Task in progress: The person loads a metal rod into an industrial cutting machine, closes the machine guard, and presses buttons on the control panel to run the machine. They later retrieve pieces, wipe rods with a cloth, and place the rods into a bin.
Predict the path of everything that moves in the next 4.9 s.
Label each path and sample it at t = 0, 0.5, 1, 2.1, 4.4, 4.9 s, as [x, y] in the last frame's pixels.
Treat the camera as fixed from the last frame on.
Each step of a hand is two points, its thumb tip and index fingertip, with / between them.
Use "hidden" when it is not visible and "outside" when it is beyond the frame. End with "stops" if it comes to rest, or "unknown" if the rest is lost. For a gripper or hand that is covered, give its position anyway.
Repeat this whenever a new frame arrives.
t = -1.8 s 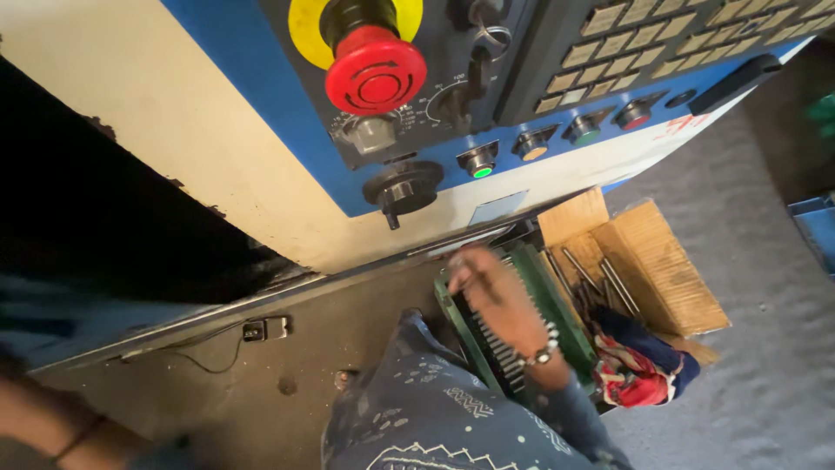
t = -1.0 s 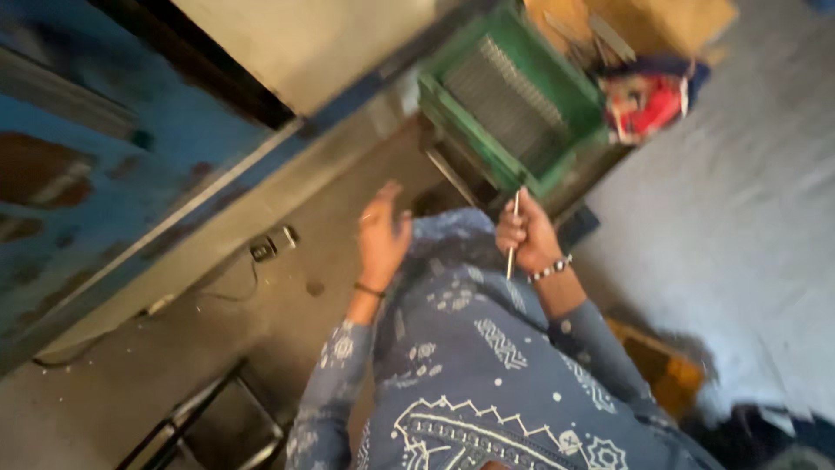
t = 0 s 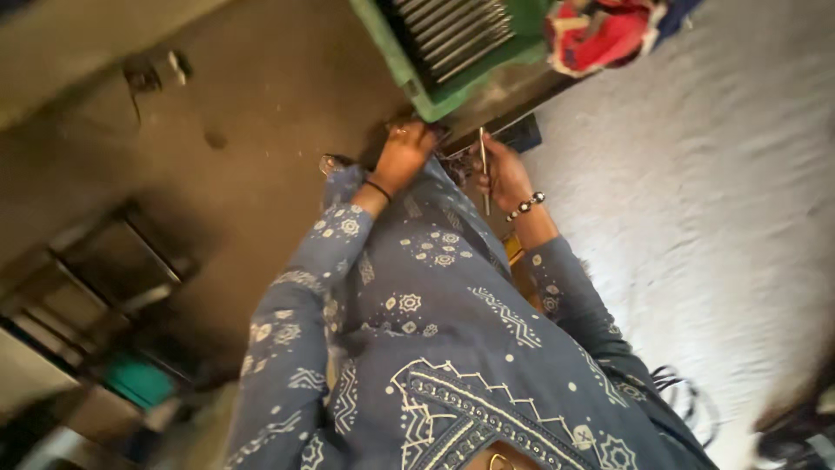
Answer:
steel rod: [484, 172] [354, 191] [236, 345] outside outside outside
small flat metal block: [437, 132] [299, 206] [194, 371] outside outside outside
left hand: [431, 144]/[437, 126] [306, 205]/[290, 189] [210, 367]/[176, 371] outside outside outside
right hand: [487, 133]/[476, 151] [323, 169]/[330, 191] [200, 342]/[219, 351] outside unknown

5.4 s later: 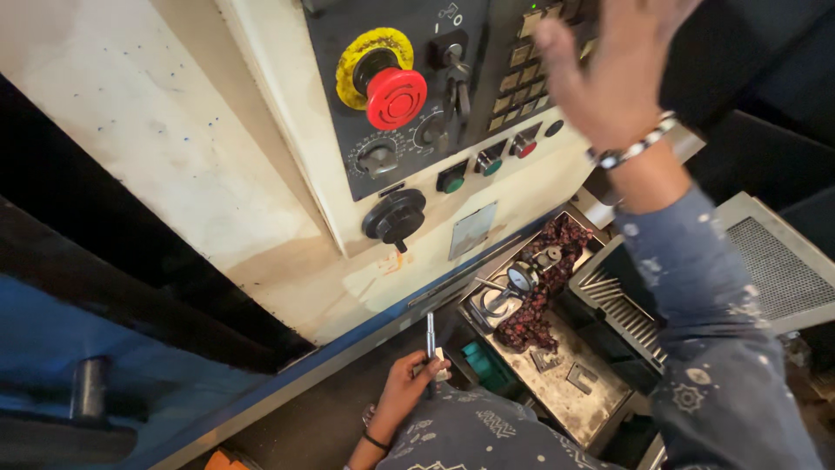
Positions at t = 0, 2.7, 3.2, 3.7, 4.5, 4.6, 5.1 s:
steel rod: [431, 346] [439, 374] [440, 384] [446, 386] [421, 385] [404, 423] outside
small flat metal block: [441, 364] [452, 388] [456, 400] [459, 401] [384, 451] outside outside
left hand: [439, 363]/[444, 363] [450, 391]/[455, 388] [452, 400]/[456, 400] [458, 401]/[460, 396] [393, 450]/[371, 434] outside/[339, 465] outside

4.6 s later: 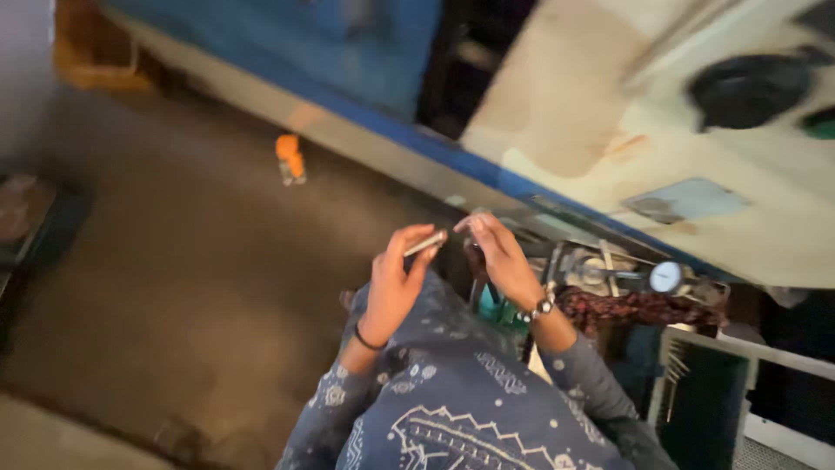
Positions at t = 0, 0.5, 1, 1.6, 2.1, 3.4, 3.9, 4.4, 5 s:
steel rod: [480, 258] [306, 269] [184, 203] outside outside outside outside [71, 344] [339, 327]
small flat metal block: [425, 243] [241, 262] [90, 201] outside outside hidden hidden hidden hidden
left hand: [432, 249]/[431, 226] [244, 264]/[236, 232] [99, 226]/[66, 177] outside outside outside outside [184, 313]/[170, 320] [401, 288]/[382, 287]
right hand: [476, 224]/[460, 235] [275, 239]/[270, 256] [154, 195]/[165, 212] outside outside outside outside [97, 327]/[112, 328] [356, 308]/[374, 292]

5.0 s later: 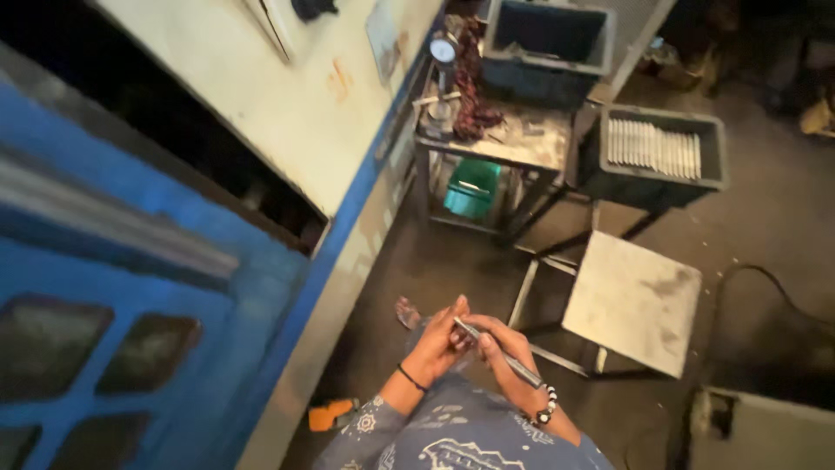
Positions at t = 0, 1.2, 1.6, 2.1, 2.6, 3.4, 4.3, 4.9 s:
steel rod: [498, 352] [398, 120] [271, 184] [217, 275] [216, 276] [227, 249] [213, 235] [219, 254]
blue sliding machine door with windows and bar handle: [117, 333] [117, 333] outside outside outside [21, 457] outside outside
left hand: [460, 300]/[460, 319] [192, 244]/[154, 307] [90, 247]/outside [131, 265]/[80, 291] [140, 248]/[84, 282] [152, 214]/[132, 242] [138, 214]/[128, 238] [127, 238]/[106, 260]
right hand: [481, 336]/[465, 320] [378, 132]/[365, 150] [272, 199]/[218, 203] [206, 297]/[130, 294] [193, 295]/[123, 287] [203, 263]/[155, 263] [190, 252]/[149, 260] [171, 276]/[154, 283]

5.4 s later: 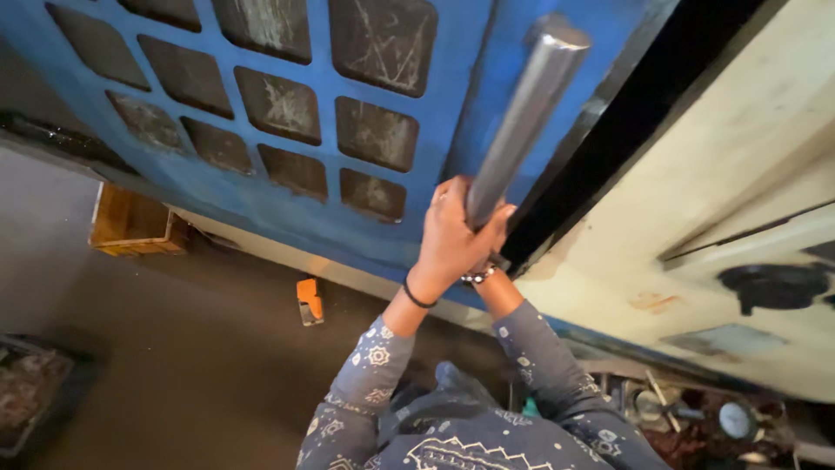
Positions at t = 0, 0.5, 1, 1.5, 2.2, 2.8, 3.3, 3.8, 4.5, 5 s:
steel rod: [493, 261] [512, 283] hidden hidden [493, 324] [624, 275] [575, 242] [561, 216] [698, 274] [736, 295]
blue sliding machine door with windows and bar handle: [307, 117] [310, 131] [323, 134] [330, 127] [360, 155] [468, 90] [432, 124] [437, 150] [563, 160] [595, 157]
left hand: [510, 209]/[485, 192] [521, 234]/[498, 199] [481, 229]/[464, 190] [443, 254]/[435, 239] [489, 324]/[481, 302] [621, 260]/[605, 228] [595, 201]/[586, 179] [578, 177]/[569, 166] [736, 240]/[711, 216] [747, 266]/[719, 240]
right hand: [497, 203]/[455, 196] [499, 230]/[476, 211] [472, 210]/[440, 203] [431, 238]/[414, 230] [471, 309]/[459, 291] [606, 270]/[578, 248] [564, 217]/[566, 173] [550, 196]/[548, 154] [683, 249]/[673, 209] [725, 275]/[698, 226]

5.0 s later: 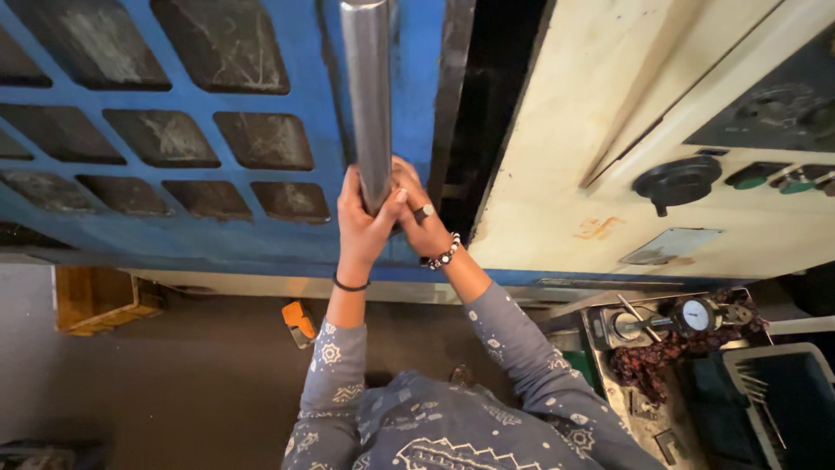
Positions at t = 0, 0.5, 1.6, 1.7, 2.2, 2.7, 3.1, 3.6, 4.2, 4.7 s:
steel rod: [421, 215] [428, 213] [431, 208] [432, 208] [431, 208] [430, 209] [431, 208] [400, 222] [392, 220] [391, 214]
blue sliding machine door with windows and bar handle: [215, 137] [217, 155] [218, 153] [219, 152] [218, 154] [217, 155] [219, 153] [289, 156] [290, 158] [260, 152]
left hand: [403, 190]/[383, 175] [408, 188]/[388, 169] [414, 183]/[393, 165] [415, 183]/[394, 164] [412, 183]/[392, 164] [411, 184]/[392, 165] [410, 185]/[390, 164] [385, 198]/[361, 176] [377, 181]/[357, 170] [375, 171]/[357, 172]
right hand: [395, 202]/[381, 167] [402, 196]/[385, 163] [409, 193]/[391, 164] [409, 192]/[391, 165] [405, 193]/[389, 163] [404, 196]/[385, 165] [406, 195]/[389, 167] [376, 211]/[368, 179] [368, 205]/[361, 169] [368, 197]/[359, 165]

